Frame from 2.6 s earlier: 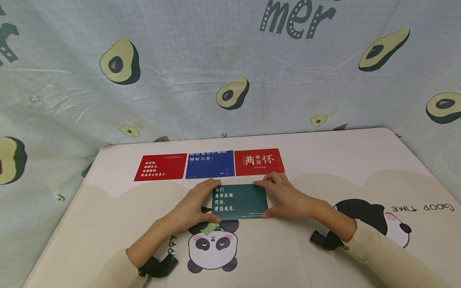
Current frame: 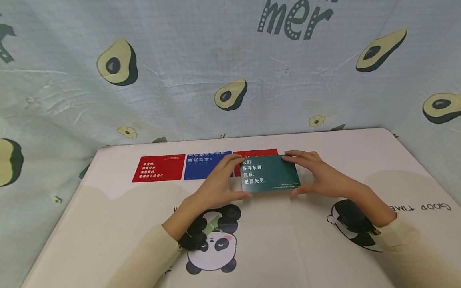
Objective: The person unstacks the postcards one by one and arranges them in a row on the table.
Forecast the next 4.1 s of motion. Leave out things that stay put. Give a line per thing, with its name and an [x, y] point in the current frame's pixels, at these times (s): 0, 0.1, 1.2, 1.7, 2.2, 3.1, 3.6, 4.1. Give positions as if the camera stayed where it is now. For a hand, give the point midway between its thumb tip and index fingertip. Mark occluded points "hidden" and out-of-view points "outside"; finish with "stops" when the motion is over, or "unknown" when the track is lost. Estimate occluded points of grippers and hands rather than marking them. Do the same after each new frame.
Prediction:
dark green postcard: [269, 174] [273, 173] [292, 163] [299, 161] [308, 158] stops
left hand: [245, 177] [248, 176] [268, 166] [277, 165] [284, 161] stops
right hand: [285, 177] [287, 175] [305, 165] [312, 162] [320, 158] [317, 161] stops

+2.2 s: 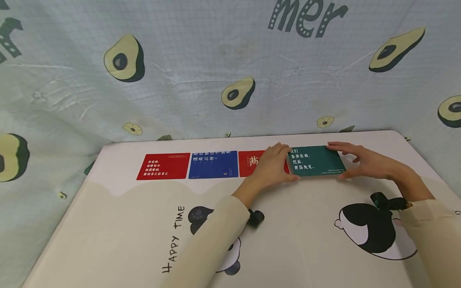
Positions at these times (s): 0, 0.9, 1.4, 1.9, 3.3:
left hand: [292, 163] [291, 164] [290, 163] [290, 163] [288, 174]

